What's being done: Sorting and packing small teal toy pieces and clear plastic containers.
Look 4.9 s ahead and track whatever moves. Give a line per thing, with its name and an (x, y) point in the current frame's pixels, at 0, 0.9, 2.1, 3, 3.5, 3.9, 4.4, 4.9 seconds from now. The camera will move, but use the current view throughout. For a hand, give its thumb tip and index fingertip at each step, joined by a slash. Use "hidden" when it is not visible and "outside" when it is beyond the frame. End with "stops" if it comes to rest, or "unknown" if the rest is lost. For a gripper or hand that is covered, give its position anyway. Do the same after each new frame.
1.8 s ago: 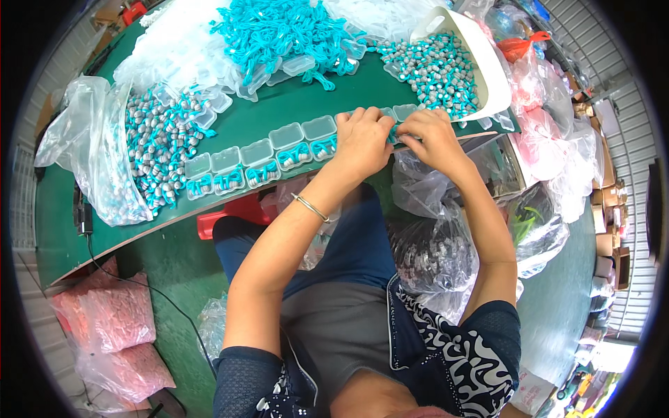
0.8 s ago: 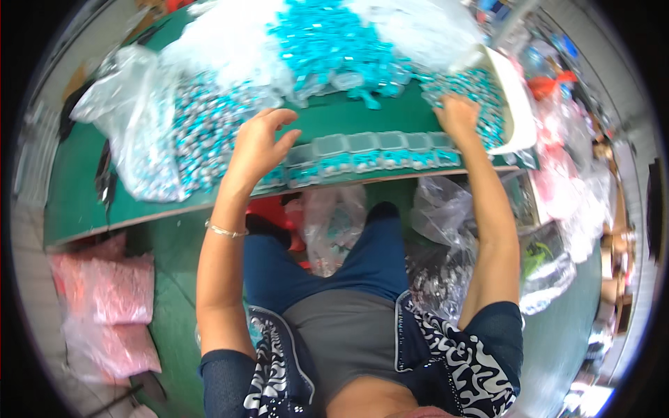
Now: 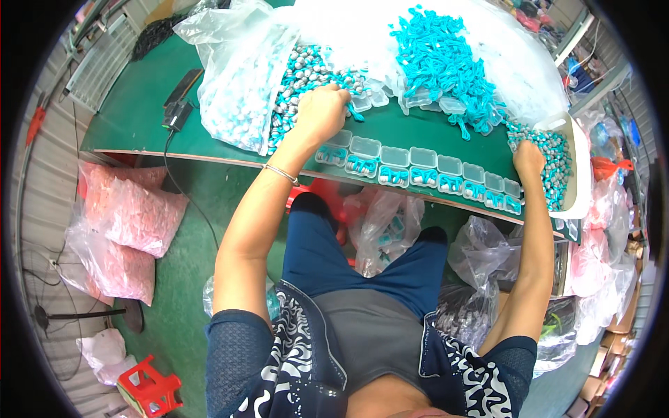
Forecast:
left hand: (341, 108)/(346, 101) (358, 90)/(360, 87) (402, 108)/(407, 98) (504, 202)/(508, 201) (500, 210)/(504, 197) (498, 211)/(502, 199) (497, 213)/(507, 195) (500, 210)/(509, 197)
right hand: (522, 151)/(522, 151) (497, 159)/(496, 154) (492, 166)/(492, 155) (514, 213)/(516, 207) (516, 211)/(518, 206) (517, 201)/(517, 187) (514, 192)/(517, 182) (513, 218)/(521, 204)

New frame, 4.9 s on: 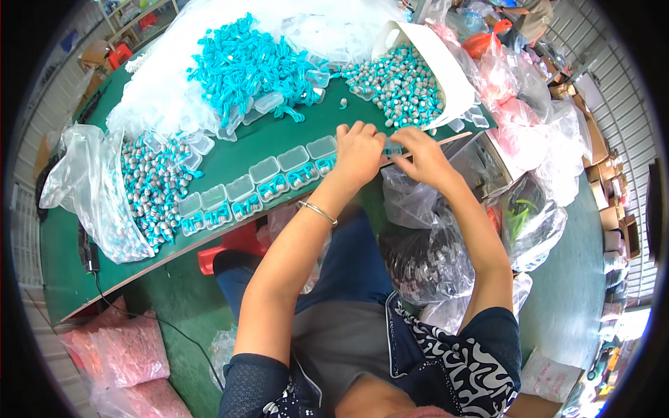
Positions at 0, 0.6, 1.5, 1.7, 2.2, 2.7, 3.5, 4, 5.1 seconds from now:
clear case with teal pieces: (391, 148) (395, 190) (320, 251) (316, 250) (313, 243) (311, 247) hidden hidden hidden
clear case with teal pieces: (354, 150) (354, 150) (354, 150) (354, 150) (354, 150) (354, 150) (354, 150) (357, 146) (353, 210)
left hand: (380, 158)/(381, 140) (389, 200)/(383, 191) (316, 256)/(311, 252) (311, 253)/(308, 250) (308, 254)/(302, 242) (306, 256)/(302, 244) (330, 219)/(329, 206) (356, 168)/(350, 146) (349, 221)/(343, 209)
right hand: (397, 157)/(395, 139) (399, 200)/(396, 186) (322, 256)/(317, 247) (317, 255)/(316, 248) (315, 244)/(317, 240) (314, 240)/(313, 233) (371, 187)/(368, 183) (357, 133)/(355, 125) (361, 210)/(358, 196)

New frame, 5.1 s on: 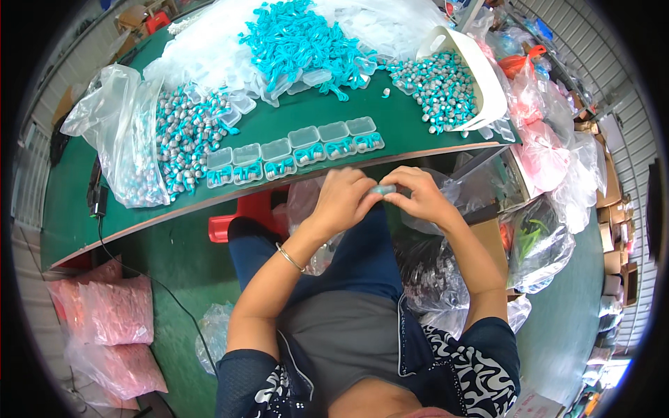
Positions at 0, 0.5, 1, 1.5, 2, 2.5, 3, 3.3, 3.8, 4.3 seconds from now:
clear case with teal pieces: (384, 190) (323, 235) hidden hidden hidden hidden hidden hidden hidden hidden
clear case with teal pieces: (365, 135) (365, 135) (371, 136) (375, 141) (383, 155) (333, 215) hidden hidden hidden hidden
clear case with teal pieces: (337, 141) (337, 141) (337, 141) (337, 141) (337, 141) (337, 141) (339, 138) (341, 140) (347, 147) (329, 210)
left hand: (377, 202)/(373, 189) (332, 225)/(330, 218) (367, 155)/(364, 133) (366, 151)/(364, 122) (375, 161)/(373, 150) (332, 219)/(330, 211) (340, 177)/(333, 161) (341, 160)/(334, 132) (343, 151)/(337, 143) (332, 218)/(325, 212)
right hand: (391, 192)/(390, 178) (380, 124)/(378, 113) (369, 126)/(371, 118) (381, 142)/(377, 128) (389, 162)/(386, 148) (368, 157)/(363, 149) (345, 126)/(342, 116) (348, 132)/(349, 121) (356, 150)/(350, 137) (340, 211)/(334, 202)

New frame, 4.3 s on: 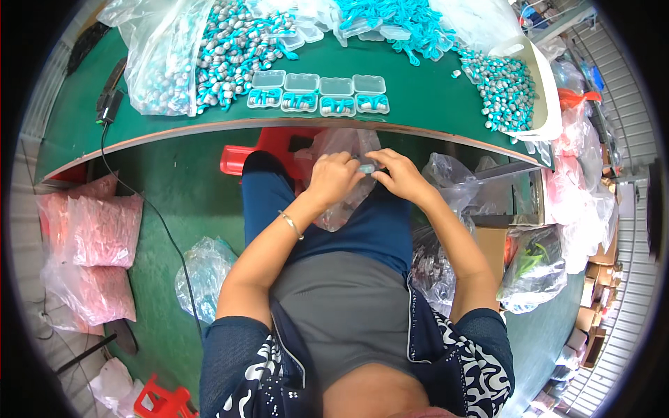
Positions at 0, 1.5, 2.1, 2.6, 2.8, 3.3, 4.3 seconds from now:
clear case with teal pieces: (371, 94) (383, 105) (394, 135) (354, 172) (340, 182) hidden hidden
clear case with teal pieces: (337, 97) (337, 97) (337, 97) (337, 97) (337, 97) (340, 97) (354, 160)
left hand: (362, 176)/(357, 168) (372, 106)/(372, 92) (382, 142)/(382, 126) (342, 169)/(341, 159) (325, 154)/(324, 145) (332, 119)/(322, 98) (350, 165)/(343, 155)
right hand: (374, 172)/(370, 160) (385, 116)/(385, 92) (393, 143)/(392, 126) (355, 175)/(360, 158) (357, 181)/(353, 174) (348, 89)/(350, 77) (361, 163)/(357, 153)

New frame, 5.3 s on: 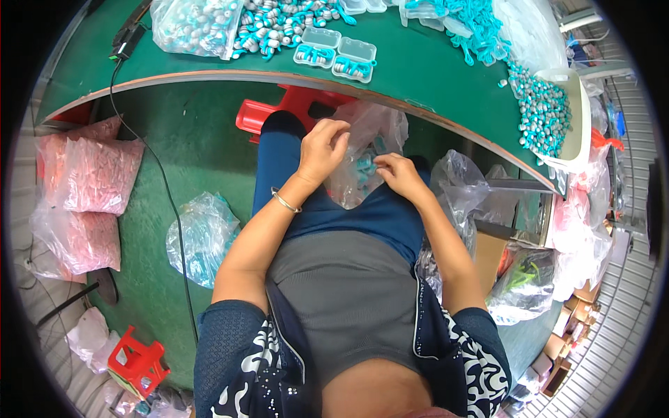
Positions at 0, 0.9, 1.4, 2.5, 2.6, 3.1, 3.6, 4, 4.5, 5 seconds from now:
clear case with teal pieces: (354, 60) (361, 70) (373, 76) (379, 83) (380, 82) (379, 93) (380, 150) hidden hidden hidden
clear case with teal pieces: (317, 48) (317, 48) (317, 48) (317, 48) (317, 48) (317, 48) (317, 48) (317, 48) (331, 54) (330, 67)
left hand: (346, 137)/(347, 128) (355, 92)/(347, 71) (368, 98)/(359, 52) (368, 97)/(372, 64) (368, 95)/(372, 70) (374, 98)/(371, 80) (356, 133)/(354, 121) (303, 81)/(283, 62) (322, 74)/(308, 62) (322, 74)/(315, 54)
right hand: (380, 171)/(377, 160) (372, 62)/(375, 51) (387, 63)/(387, 53) (404, 105)/(397, 82) (403, 107)/(398, 83) (387, 103)/(388, 85) (383, 159)/(386, 149) (367, 132)/(361, 123) (337, 41)/(344, 33) (340, 78)/(337, 58)

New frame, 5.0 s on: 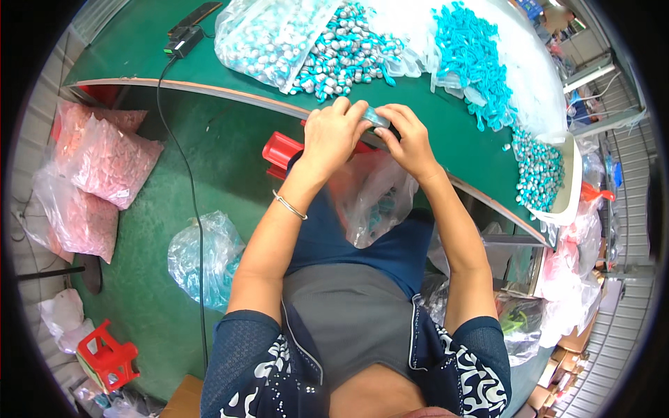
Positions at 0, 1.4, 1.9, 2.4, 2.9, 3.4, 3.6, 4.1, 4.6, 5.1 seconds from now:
empty clear hinged case: hidden (478, 95) (453, 83) (419, 109) (403, 116) (391, 115) (386, 112) (384, 114) stops
empty clear hinged case: hidden hidden hidden (412, 86) (412, 86) (412, 86) (412, 86) (413, 94) (413, 93) (415, 118)
left hand: (365, 123)/(363, 104) (413, 116)/(416, 110) (406, 118)/(409, 112) (404, 113)/(406, 94) (383, 114)/(385, 100) (377, 126)/(372, 120) (374, 116)/(371, 111) (415, 97)/(411, 84) (407, 89)/(395, 86) (413, 95)/(416, 94)
right hand: (379, 129)/(380, 111) (458, 126)/(463, 113) (461, 91)/(466, 83) (430, 101)/(427, 97) (428, 103)/(433, 85) (420, 110)/(425, 102) (420, 114)/(426, 112) (428, 106)/(427, 94) (433, 104)/(439, 87) (435, 103)/(431, 94)

